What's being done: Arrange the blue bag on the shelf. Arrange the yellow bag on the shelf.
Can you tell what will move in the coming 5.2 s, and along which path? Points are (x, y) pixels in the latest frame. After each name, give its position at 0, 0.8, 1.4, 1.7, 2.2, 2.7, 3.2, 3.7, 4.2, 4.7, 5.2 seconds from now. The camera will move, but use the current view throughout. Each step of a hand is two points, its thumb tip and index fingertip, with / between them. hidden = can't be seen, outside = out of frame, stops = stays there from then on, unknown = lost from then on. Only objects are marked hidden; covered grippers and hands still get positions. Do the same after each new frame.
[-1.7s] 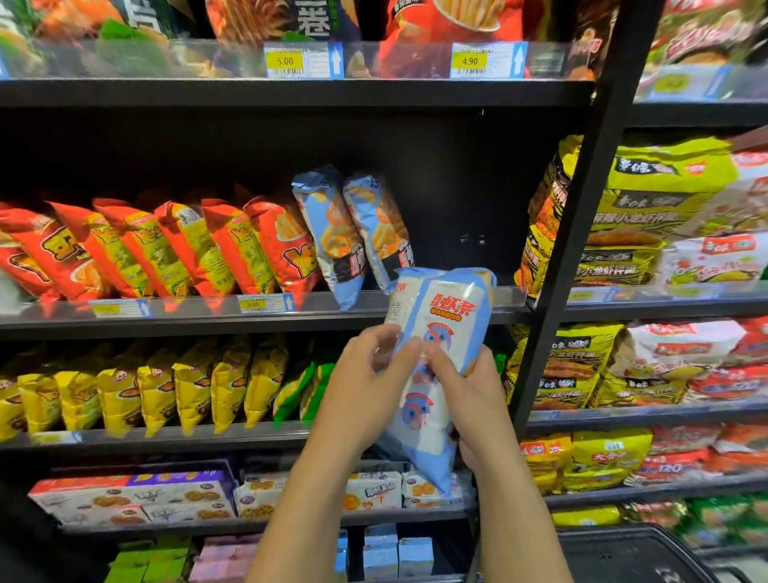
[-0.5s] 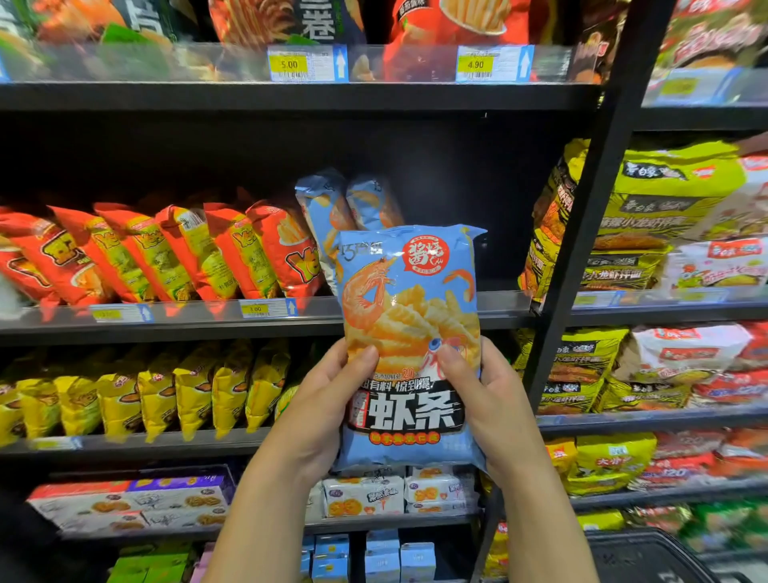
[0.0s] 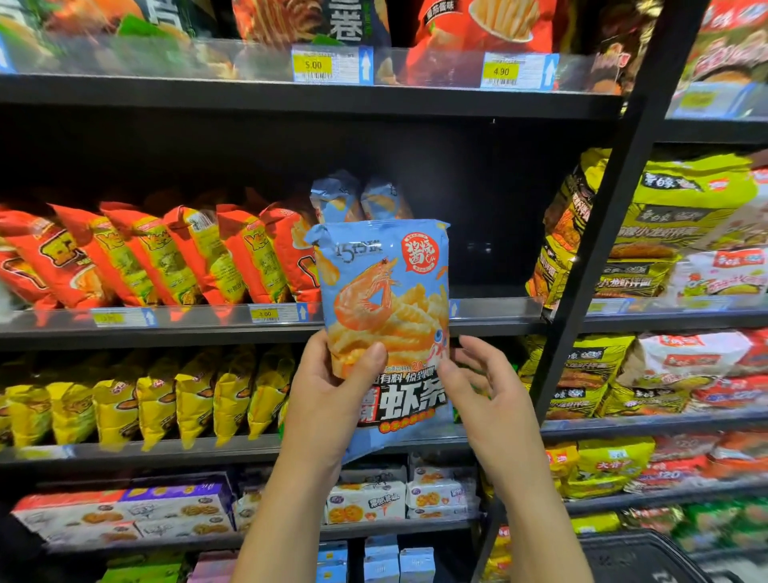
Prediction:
blue shrimp snack bag: (386, 331) (489, 319) (482, 237) (446, 228) (415, 249) (415, 233) (436, 247) (436, 247) hidden hidden hidden
left hand: (387, 346)/(364, 325) (427, 313)/(431, 296) (424, 243)/(372, 226) (414, 249)/(372, 232) (411, 251)/(367, 233) (404, 260)/(366, 244) (329, 342)/(283, 312) (18, 569)/outside outside outside outside
right hand: (444, 367)/(458, 332) (432, 340)/(482, 305) (488, 237)/(506, 217) (460, 227)/(482, 207) (437, 262)/(459, 228) (452, 261)/(480, 229) (358, 351)/(383, 306) (58, 569)/(120, 469) outside outside outside

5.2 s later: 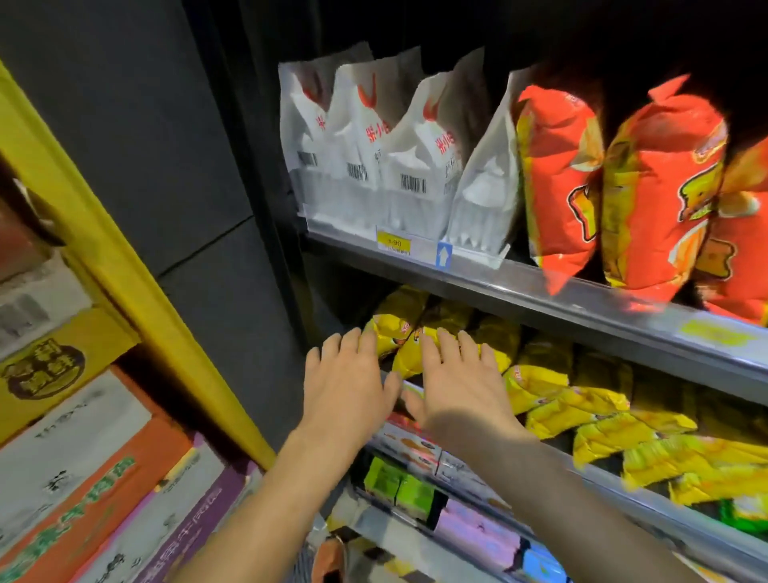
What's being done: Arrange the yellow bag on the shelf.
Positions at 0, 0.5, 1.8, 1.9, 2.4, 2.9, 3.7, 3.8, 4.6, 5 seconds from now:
yellow potato stick bag: (394, 320) (394, 320) (407, 386) (424, 411) (528, 496) (577, 508) (544, 492) (563, 516) (619, 528) (591, 548)
left hand: (397, 363)/(370, 321) (402, 350)/(364, 301) (406, 406)/(390, 358) (423, 427)/(402, 380) (492, 468)/(523, 468) (568, 502)/(587, 504) (554, 491)/(559, 476) (617, 533)/(559, 463) outside/(601, 493) (594, 547)/(626, 564)
right hand: (401, 379)/(425, 321) (416, 385)/(435, 332) (441, 415)/(465, 358) (452, 436)/(475, 370) (606, 532)/(540, 450) (692, 555)/(583, 490) outside/(649, 527) outside/(632, 532) outside/(694, 538) outside/(618, 543)

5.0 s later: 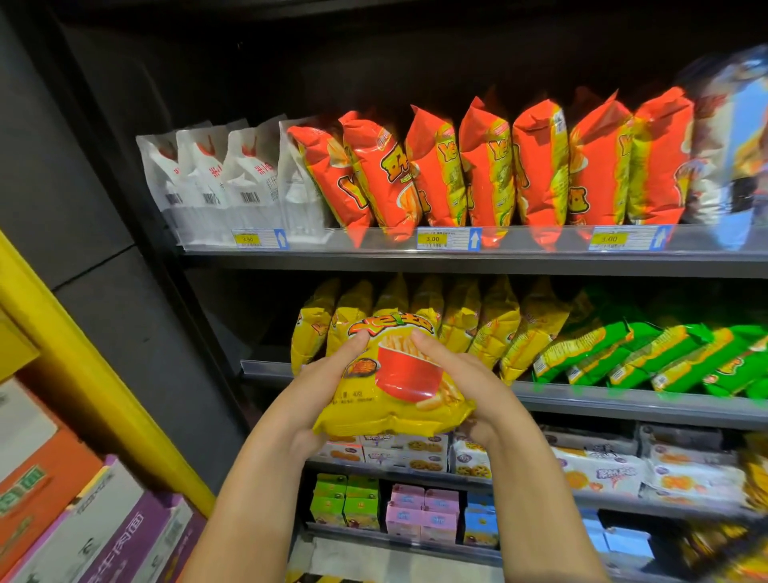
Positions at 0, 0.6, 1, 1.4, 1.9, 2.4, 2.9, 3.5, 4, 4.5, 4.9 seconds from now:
yellow potato stick bag: (394, 376) (405, 358) (364, 341) (354, 350) (365, 357) (297, 339) (260, 321) (270, 307) (255, 309) (257, 313) (248, 316)
left hand: (359, 342)/(387, 354) (364, 339)/(344, 309) (386, 330)/(365, 308) (339, 337)/(343, 324) (334, 354)/(346, 341) (287, 367)/(261, 328) (258, 343)/(227, 323) (273, 315)/(241, 310) (259, 320)/(230, 317) (267, 326)/(236, 327) (282, 330)/(240, 330)
right hand: (411, 337)/(396, 358) (406, 344)/(415, 330) (391, 328)/(387, 303) (383, 347)/(402, 309) (367, 364)/(370, 338) (325, 358)/(341, 316) (317, 348)/(311, 311) (340, 339)/(314, 313) stops

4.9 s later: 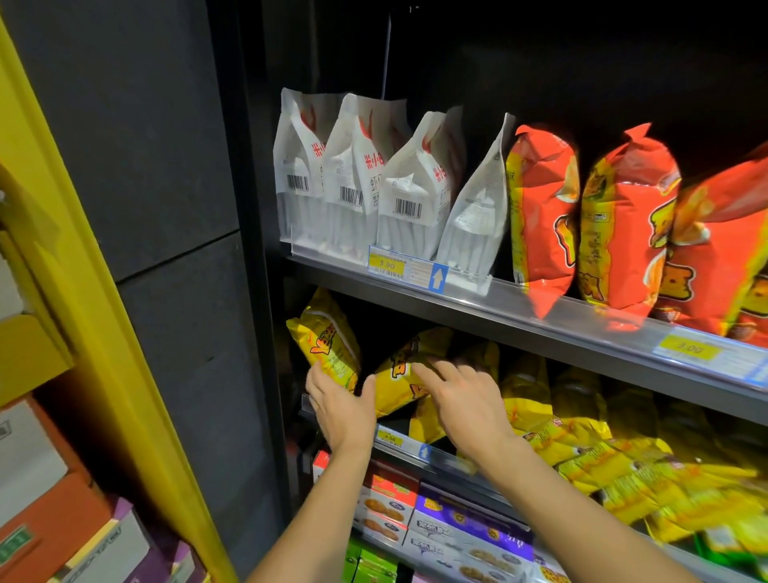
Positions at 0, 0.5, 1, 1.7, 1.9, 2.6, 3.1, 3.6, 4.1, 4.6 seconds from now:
yellow potato stick bag: (403, 371) (414, 363) (417, 378) (522, 520) (557, 542) (587, 571) (550, 532) (651, 552) outside outside
left hand: (372, 377)/(318, 361) (408, 394)/(396, 370) (398, 411)/(394, 360) (547, 534)/(517, 472) (592, 530)/(584, 523) (626, 488)/(536, 449) (532, 474)/(561, 499) outside/(591, 479) outside/(619, 506) (629, 567)/(617, 571)
right hand: (446, 408)/(424, 369) (470, 438)/(452, 387) (469, 441)/(463, 416) (570, 514)/(522, 467) (614, 528)/(541, 484) (653, 537)/(585, 511) outside/(649, 520) outside/(681, 536) outside/(691, 559) outside/(659, 570)

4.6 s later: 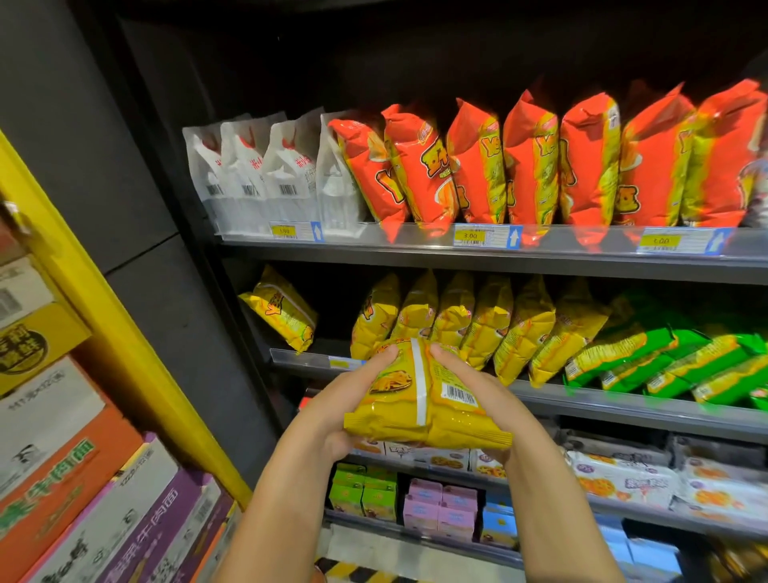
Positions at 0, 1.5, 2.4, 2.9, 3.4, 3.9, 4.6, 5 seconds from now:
yellow potato stick bag: (424, 394) (399, 355) (310, 321) (310, 296) (307, 297) (301, 306) (306, 310) (306, 310)
yellow potato stick bag: (376, 316) (376, 316) (376, 316) (376, 316) (376, 316) (376, 316) (363, 319) (372, 339)
left hand: (402, 348)/(416, 362) (380, 348)/(402, 347) (314, 340)/(285, 317) (324, 306)/(290, 296) (318, 311)/(289, 304) (321, 318)/(280, 320) (373, 339)/(356, 299) (375, 345)/(359, 323)
right hand: (429, 341)/(425, 350) (419, 349)/(407, 338) (356, 349)/(371, 315) (398, 348)/(378, 315) (390, 331)/(369, 301) (398, 341)/(376, 314) (378, 325)/(377, 296) (399, 326)/(412, 316)

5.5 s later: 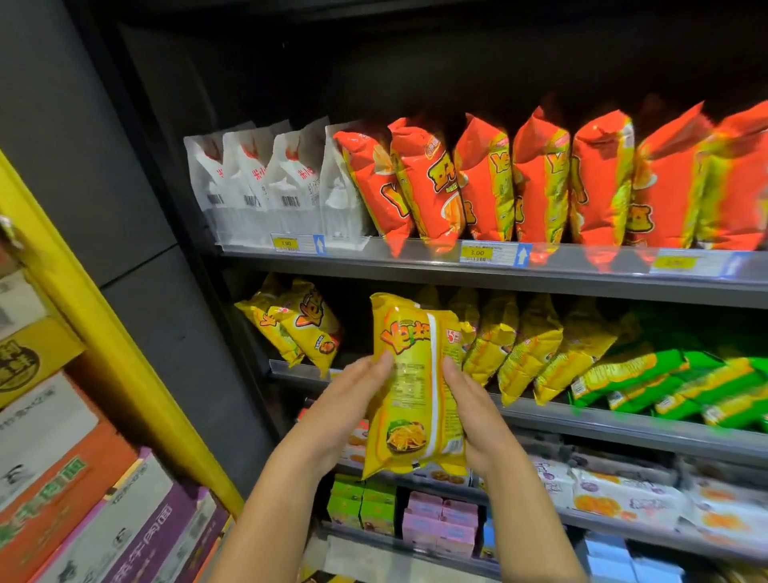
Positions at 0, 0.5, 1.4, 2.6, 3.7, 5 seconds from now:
yellow potato stick bag: (415, 387) (422, 394) (401, 386) (424, 409) (394, 388) (336, 340)
left hand: (393, 348)/(407, 352) (385, 342)/(406, 351) (369, 335)/(387, 345) (408, 367)/(408, 381) (418, 382)/(390, 353) (342, 361)/(308, 333)
right hand: (438, 353)/(420, 359) (446, 361)/(426, 368) (442, 358)/(416, 360) (446, 372)/(431, 386) (432, 364)/(422, 341) (383, 383)/(401, 331)

